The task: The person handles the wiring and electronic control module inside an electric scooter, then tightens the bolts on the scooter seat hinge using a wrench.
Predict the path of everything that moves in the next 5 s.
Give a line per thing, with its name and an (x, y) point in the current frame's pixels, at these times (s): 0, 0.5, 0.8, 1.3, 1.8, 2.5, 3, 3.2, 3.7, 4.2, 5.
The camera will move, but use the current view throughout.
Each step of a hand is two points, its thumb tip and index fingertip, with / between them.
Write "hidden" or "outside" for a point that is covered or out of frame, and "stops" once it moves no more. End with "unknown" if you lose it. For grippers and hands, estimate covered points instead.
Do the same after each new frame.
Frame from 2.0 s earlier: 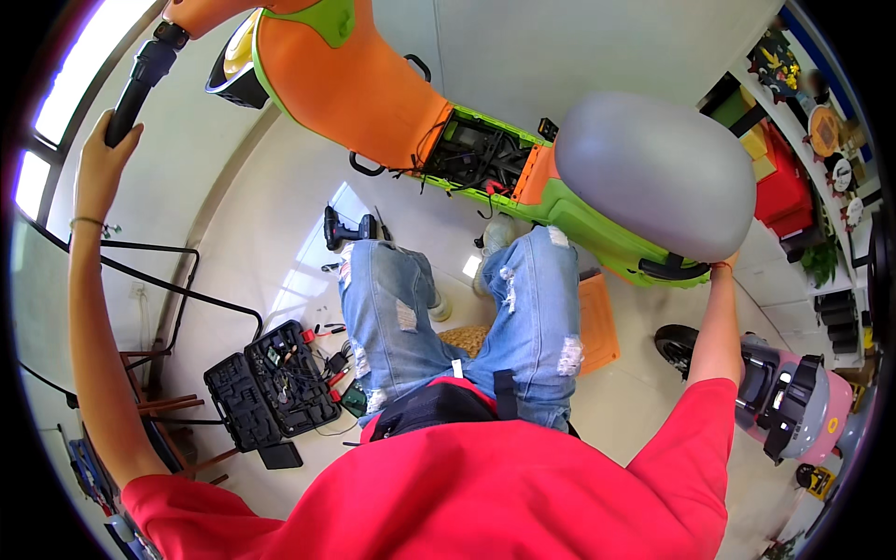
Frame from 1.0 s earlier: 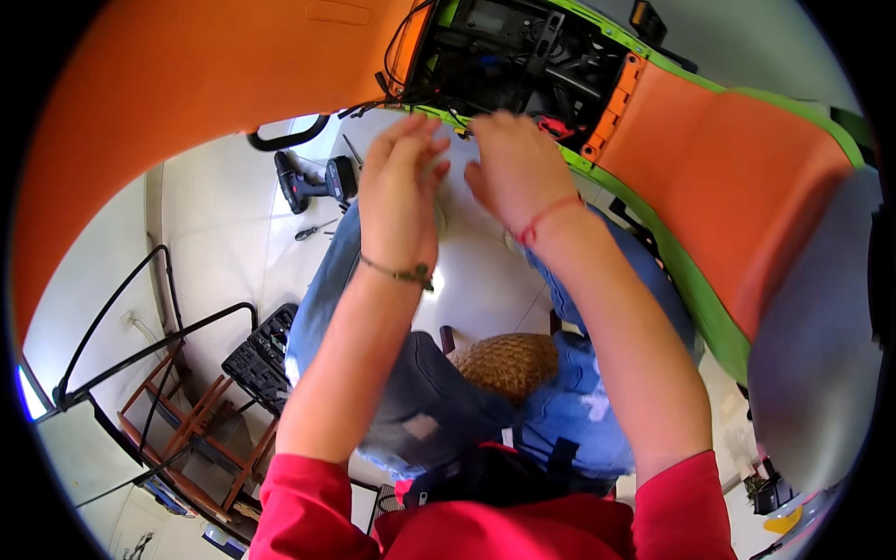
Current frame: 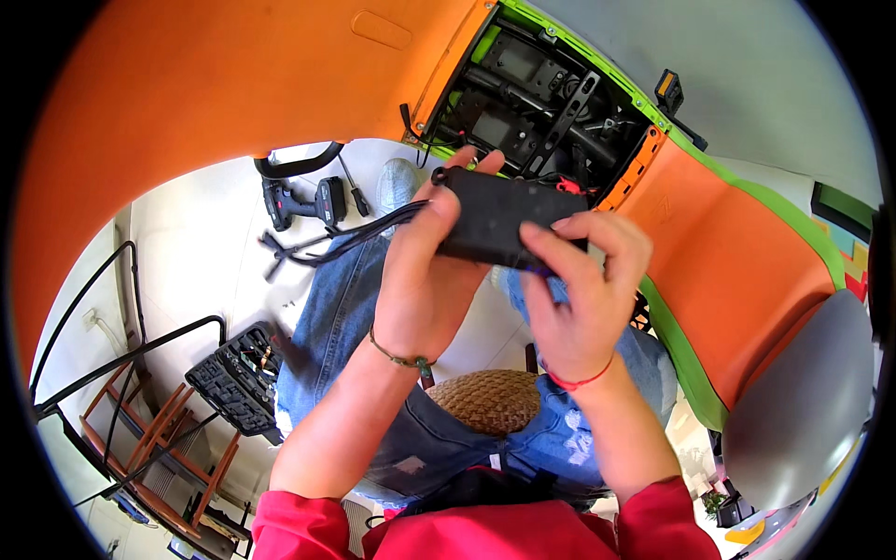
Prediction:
black control module with cables: (507, 220) (489, 218) (481, 213) (491, 201) (541, 201) (613, 202) (558, 201) (559, 183) (516, 170) (724, 102) (622, 138)
left hand: (440, 192)/(473, 154) (436, 208)/(459, 156) (396, 181)/(435, 164) (417, 188)/(437, 166) (546, 230)/(515, 170) (519, 229)/(518, 175) (462, 223)/(470, 149) (467, 201)/(474, 159) (445, 169)/(459, 145) (677, 173)/(609, 93) (348, 343)/(351, 345)
right hand: (534, 260)/(532, 230) (484, 270)/(536, 180) (485, 235)/(486, 245) (574, 188)/(532, 195) (519, 231)/(561, 143) (640, 265)/(624, 100) (635, 173)/(609, 129) (657, 169)/(621, 115) (673, 176)/(632, 151) (705, 173)/(673, 152) (653, 178)/(643, 180)

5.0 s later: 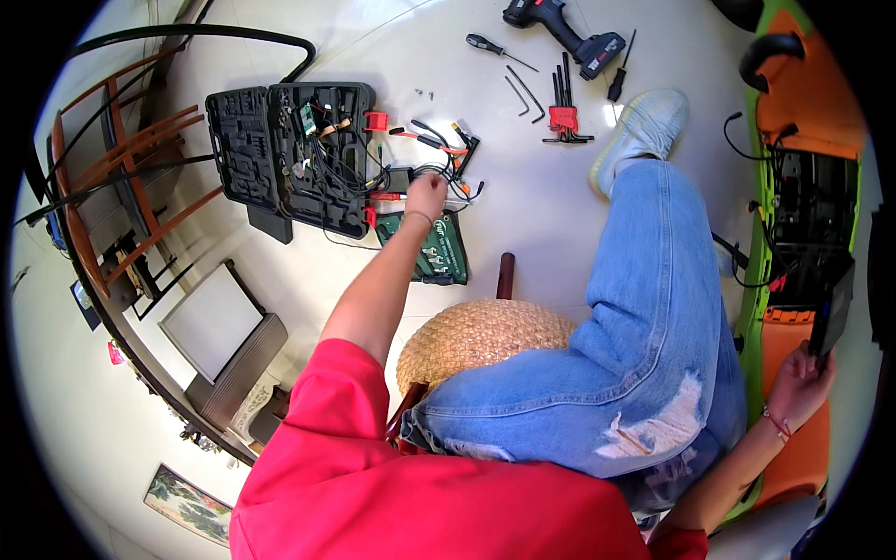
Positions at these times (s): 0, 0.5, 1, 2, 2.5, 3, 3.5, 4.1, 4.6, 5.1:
black control module with cables: (833, 311) (813, 307) (746, 261) (681, 210) (705, 261) (744, 286) (764, 316) (747, 296) (829, 238) (758, 236)
red-handled screwdriver: (399, 196) (399, 196) (399, 196) (399, 196) (399, 196) (399, 196) (372, 202) (554, 226) (859, 324) (807, 302)
left hand: (442, 179)/(440, 183) (437, 101)/(432, 97) (525, 155)/(531, 156) (532, 191)/(553, 183) (444, 211)/(438, 202) (416, 208)/(419, 203) (408, 207)/(406, 206) (393, 180)/(391, 185) (849, 220)/(817, 256) (741, 224)/(700, 205)
right hand: (828, 355)/(825, 349) (826, 357)/(826, 336) (795, 314)/(786, 277) (747, 262)/(739, 229) (751, 307)/(744, 282) (781, 337)/(781, 312) (792, 370)/(792, 345) (760, 342)/(752, 309) (822, 300)/(816, 273) (781, 327)/(767, 289)

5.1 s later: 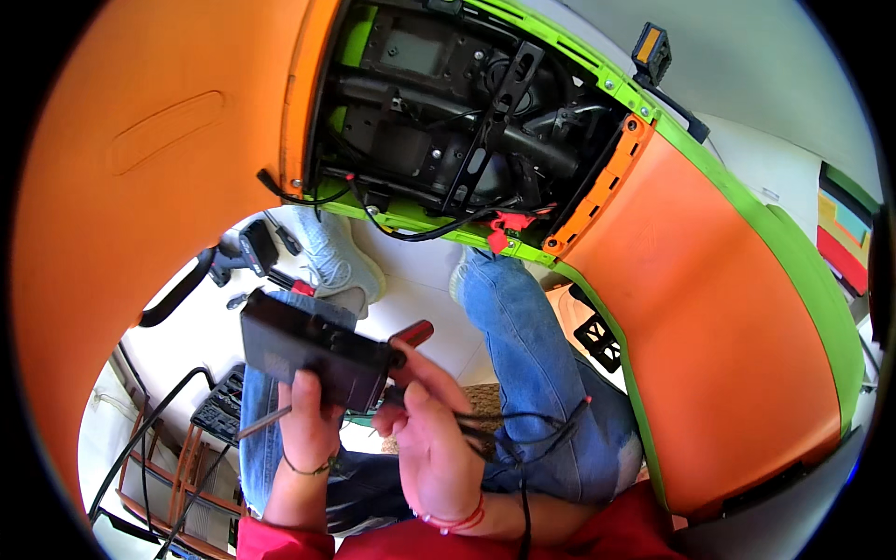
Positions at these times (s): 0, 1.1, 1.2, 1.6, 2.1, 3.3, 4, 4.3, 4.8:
black control module with cables: (316, 351) (239, 383) (255, 384) (289, 392) hidden hidden hidden hidden hidden
red-handled screwdriver: (398, 344) (262, 336) (268, 334) (314, 347) hidden hidden hidden hidden hidden
wiring harness with red fuse holder: (507, 227) (507, 227) (507, 227) (507, 227) (510, 228) (508, 225) (507, 226) (518, 213) (524, 206)
left hand: (296, 370)/(314, 344) (232, 413)/(202, 353) (256, 409)/(217, 346) (306, 407)/(265, 362) unknown
right hand: (415, 387)/(394, 348) (367, 513)/(360, 489) (491, 442)/(493, 432) (521, 250)/(536, 219) (518, 256)/(517, 237) (499, 401)/(488, 370) (523, 246)/(529, 224) (529, 226)/(533, 208) (539, 218)/(539, 203)

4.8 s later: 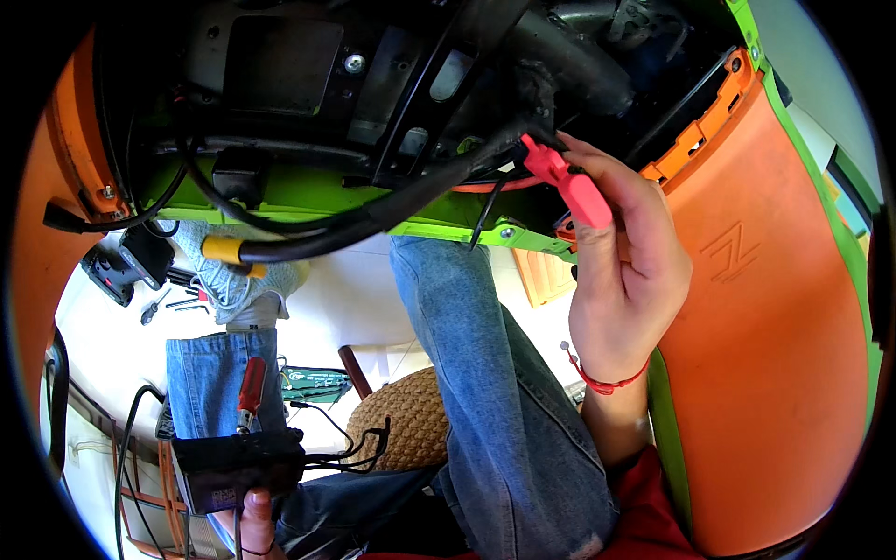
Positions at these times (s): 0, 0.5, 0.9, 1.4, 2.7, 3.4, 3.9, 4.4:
black control module with cables: hidden hidden hidden hidden (288, 432) (275, 406) (248, 415) (303, 406)
red-handled screwdriver: hidden hidden hidden hidden (276, 386) (314, 378) (302, 392) (338, 371)
wiring harness with red fuse holder: (554, 171) (557, 159) (562, 122) (569, 114) (534, 288) (495, 278) (495, 308) (530, 245)
right hand: (572, 191)/(576, 164) (576, 178)/(584, 150) (599, 135)/(589, 111) (598, 122)/(590, 98) (521, 275)/(530, 236) (483, 294)/(492, 302) (478, 335)/(484, 327) (537, 259)/(551, 245)

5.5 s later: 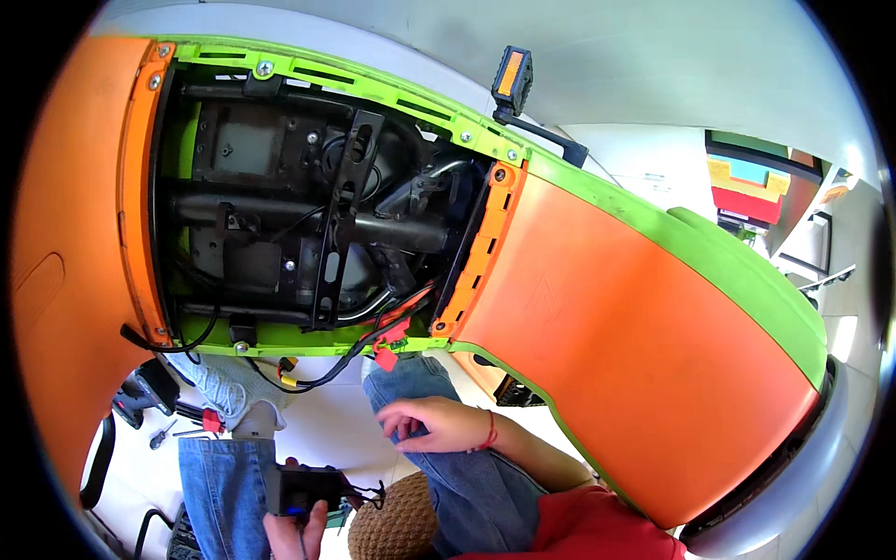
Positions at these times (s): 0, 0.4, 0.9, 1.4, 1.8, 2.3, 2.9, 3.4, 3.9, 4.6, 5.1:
black control module with cables: (305, 491) (318, 472) (353, 495) (323, 445) (321, 388) (299, 382) stops
red-handled screwdriver: (291, 466) (313, 516) (342, 469) (318, 506) (317, 505) (320, 498) (291, 503) (310, 536) (339, 553) outside outside
left hand: (323, 502)/(312, 499) (336, 490)/(326, 501) (369, 515)/(353, 482) (336, 497)/(338, 494) (324, 488)/(335, 496) (331, 493)/(336, 501) (342, 526)/(318, 508) (365, 539)/(341, 541) (401, 552)/(370, 555) (506, 556)/(468, 559) outside
right hand: (398, 442)/(391, 433) (394, 454)/(410, 450) (408, 499)/(369, 471) (355, 461)/(351, 438) (335, 408)/(347, 390) (325, 393)/(325, 374) (351, 356)/(338, 361) (393, 306)/(368, 308) (385, 313)/(357, 313) (502, 533)/(492, 504) (567, 528)/(574, 508)

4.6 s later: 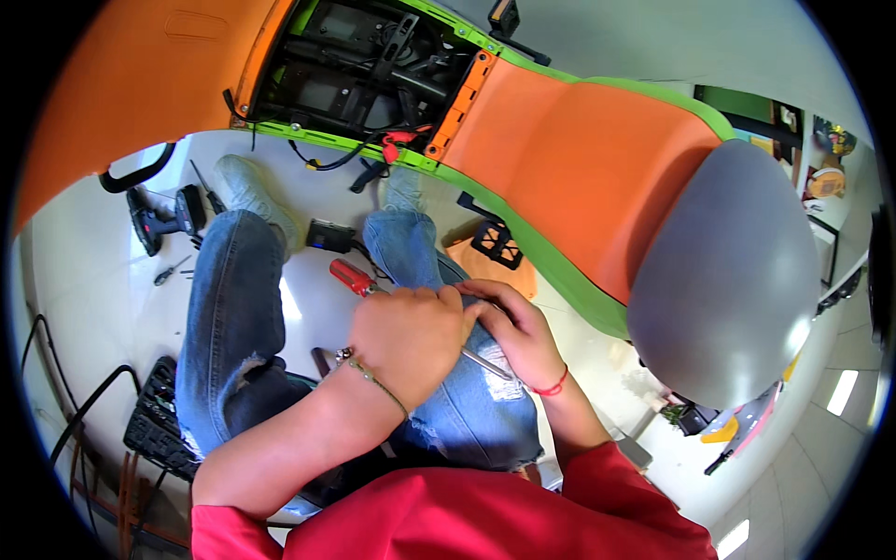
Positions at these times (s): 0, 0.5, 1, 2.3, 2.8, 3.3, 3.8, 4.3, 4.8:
red-handled screwdriver: (375, 293) (443, 327) (402, 318) hidden (385, 393) (354, 341) (359, 313) (353, 310) (353, 303)
gray hinged scooter seat: (724, 276) (724, 276) (701, 254) hidden hidden hidden hidden hidden hidden
left hand: (471, 311)/(437, 316) (550, 365)/(519, 356) (506, 354)/(468, 347) (382, 381)/(374, 366) (369, 366)/(384, 374) (323, 337)/(326, 322) (309, 317)/(314, 311) (309, 317)/(315, 319) (303, 316)/(307, 311)
right hand: (472, 316)/(467, 285) (535, 348)/(541, 321) (744, 385)/(736, 359) unknown

